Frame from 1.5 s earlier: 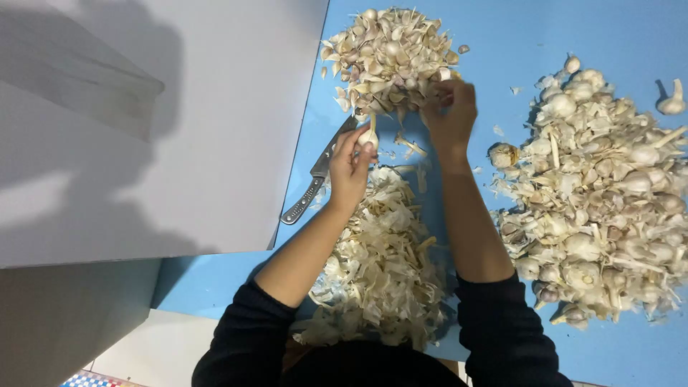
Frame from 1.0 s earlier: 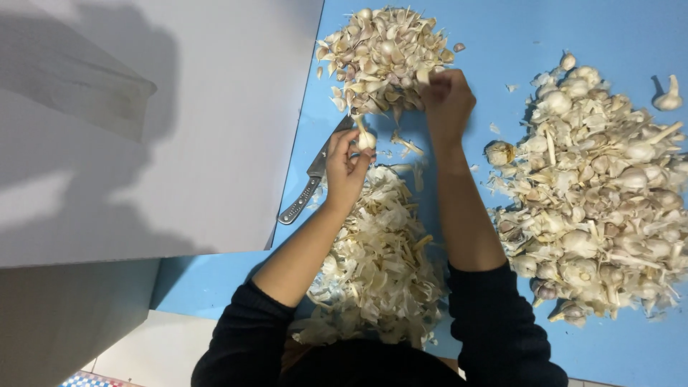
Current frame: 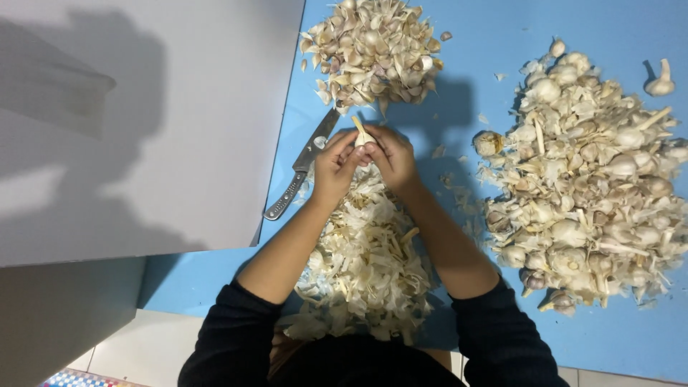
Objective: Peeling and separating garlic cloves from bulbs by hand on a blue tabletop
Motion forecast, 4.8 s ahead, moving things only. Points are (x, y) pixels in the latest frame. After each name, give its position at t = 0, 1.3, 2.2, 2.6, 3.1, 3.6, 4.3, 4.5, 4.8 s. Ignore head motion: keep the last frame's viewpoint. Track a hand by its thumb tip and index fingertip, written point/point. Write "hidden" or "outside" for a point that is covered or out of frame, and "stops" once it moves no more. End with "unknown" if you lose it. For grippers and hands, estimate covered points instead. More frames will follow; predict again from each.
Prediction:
small garlic bulb with stem: (363, 138) (359, 137) (345, 134) (346, 132) (348, 135) (355, 135) (363, 142) (359, 143) (350, 135)
cream garlic clove: hidden (376, 145) (375, 148) (404, 101) (397, 54) hidden hidden hidden hidden
left hand: (361, 148)/(360, 131) (354, 144)/(354, 126) (333, 141)/(336, 124) (343, 142)/(338, 126) (351, 141)/(344, 129) (358, 144)/(352, 134) (363, 146)/(359, 135) (358, 142)/(353, 128) (350, 141)/(348, 128)
right hand: (368, 142)/(362, 126) (369, 145)/(369, 136) (366, 148)/(369, 145) (395, 101)/(402, 101) (388, 57)/(397, 43) (362, 132)/(361, 123) (370, 138)/(366, 138) (374, 138)/(368, 138) (384, 134)/(378, 130)

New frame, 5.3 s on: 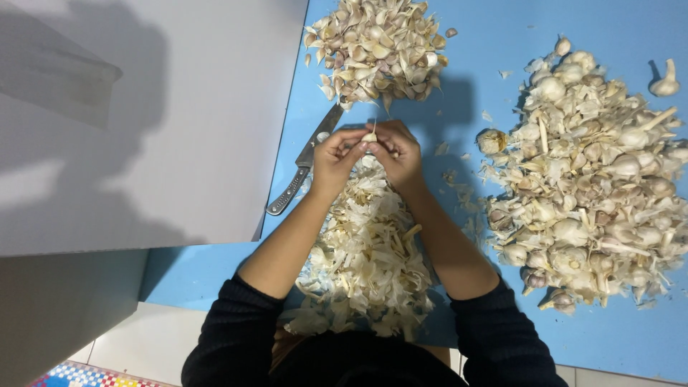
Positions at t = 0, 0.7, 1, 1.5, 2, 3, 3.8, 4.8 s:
slim garlic clove: hidden hidden hidden (386, 132) (388, 136) (362, 107) hidden hidden
left hand: (366, 140)/(364, 127) (368, 143)/(366, 129) (368, 143)/(368, 127) (354, 137)/(362, 126) (355, 142)/(354, 132) (351, 132)/(343, 113) (349, 133)/(345, 115) (422, 140)/(423, 126)
right hand: (370, 142)/(370, 127) (379, 138)/(375, 133) (379, 137)/(378, 132) (392, 131)/(394, 127) (384, 137)/(393, 131) (372, 100)/(373, 104) (365, 25)/(353, 22) (468, 133)/(461, 123)

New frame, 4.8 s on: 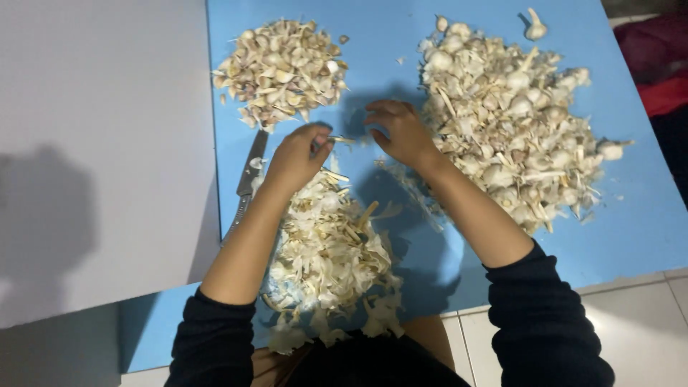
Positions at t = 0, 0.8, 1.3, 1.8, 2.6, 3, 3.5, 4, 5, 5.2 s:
papery garlic bulb: hidden hidden hidden hidden (483, 147) (438, 139) (304, 129) (277, 140) (243, 140) (268, 146)
pinkish garlic piece: hidden hidden hidden hidden hidden hidden (324, 142) (301, 158) (292, 162) (292, 162)
left hand: (332, 147)/(331, 134) (404, 141)/(413, 117) (404, 135)/(412, 130) (441, 149)/(455, 137) (448, 159)/(465, 131) (435, 153)/(448, 120) (292, 130)/(299, 111) (265, 143)/(270, 130) (242, 150)/(236, 130) (264, 156)/(262, 145)
right hand: (374, 129)/(364, 122) (451, 152)/(446, 124) (462, 156)/(469, 116) (486, 168)/(490, 133) (474, 164)/(475, 140) (440, 137)/(446, 120) (320, 151)/(321, 117) (294, 158)/(291, 144) (296, 146)/(291, 143) (289, 154)/(285, 134)

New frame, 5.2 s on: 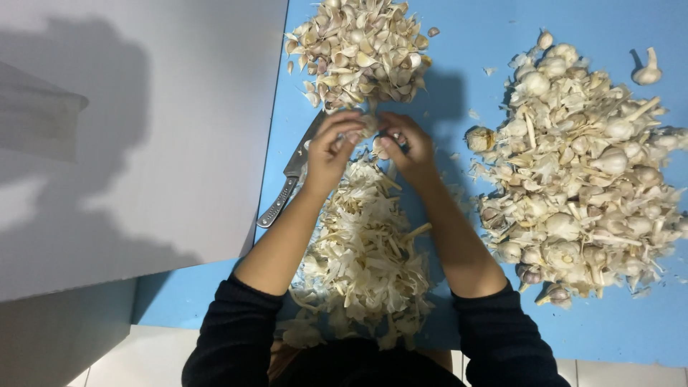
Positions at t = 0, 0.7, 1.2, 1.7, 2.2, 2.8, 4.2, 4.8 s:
papery garlic bulb: (363, 125) (373, 135) (359, 138) (353, 136) (351, 139) (366, 152) (350, 146) (346, 144)
left hand: (357, 135)/(361, 122) (363, 140)/(359, 121) (372, 147)/(360, 125) (371, 143)/(358, 123) (346, 128)/(353, 115) (384, 160)/(369, 143) (357, 145)/(356, 143) (347, 143)/(350, 140)
right hand: (381, 137)/(381, 116) (374, 145)/(382, 119) (372, 144)/(377, 132) (374, 141)/(376, 142) (386, 144)/(377, 148) (382, 137)/(374, 144) (376, 146)/(369, 139) (385, 140)/(374, 133)

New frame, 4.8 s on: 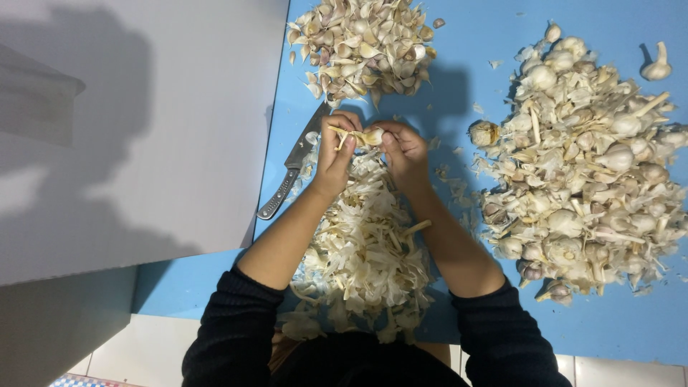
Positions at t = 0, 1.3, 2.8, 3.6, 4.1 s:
left hand: (349, 135)/(352, 132) (370, 139)/(353, 121) (364, 132)/(373, 130) (376, 134)/(380, 133) (372, 133)/(370, 133)

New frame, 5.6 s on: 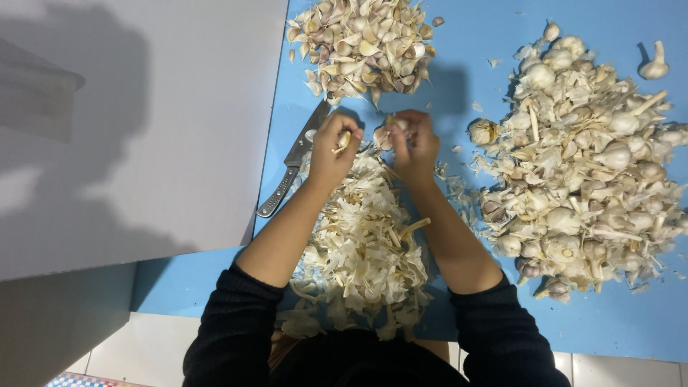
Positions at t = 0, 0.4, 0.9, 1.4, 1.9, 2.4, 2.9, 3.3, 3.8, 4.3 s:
papery garlic bulb: (343, 140) (342, 140) (344, 136) (347, 121) (369, 123) (372, 134) (365, 137) (344, 128) (361, 132) (372, 131)
yellowish garlic clove: (398, 124) (414, 114) (426, 70) (435, 52) stops
left hand: (363, 128)/(360, 131) (360, 128)/(351, 133) (348, 140)/(348, 118) (354, 123)/(350, 103) (365, 129)/(368, 104) (367, 130)/(371, 114) (352, 122)/(368, 120) (332, 113)/(355, 115) (362, 131)/(358, 119) (372, 138)/(366, 120)
right hand: (391, 123)/(398, 117) (410, 112)/(420, 106) (427, 72)/(431, 68) (395, 110)/(397, 99) (370, 133)/(377, 120) (395, 124)/(396, 123) (378, 132)/(381, 131) (390, 128)/(392, 124) (408, 122)/(398, 119) (372, 138)/(376, 122)

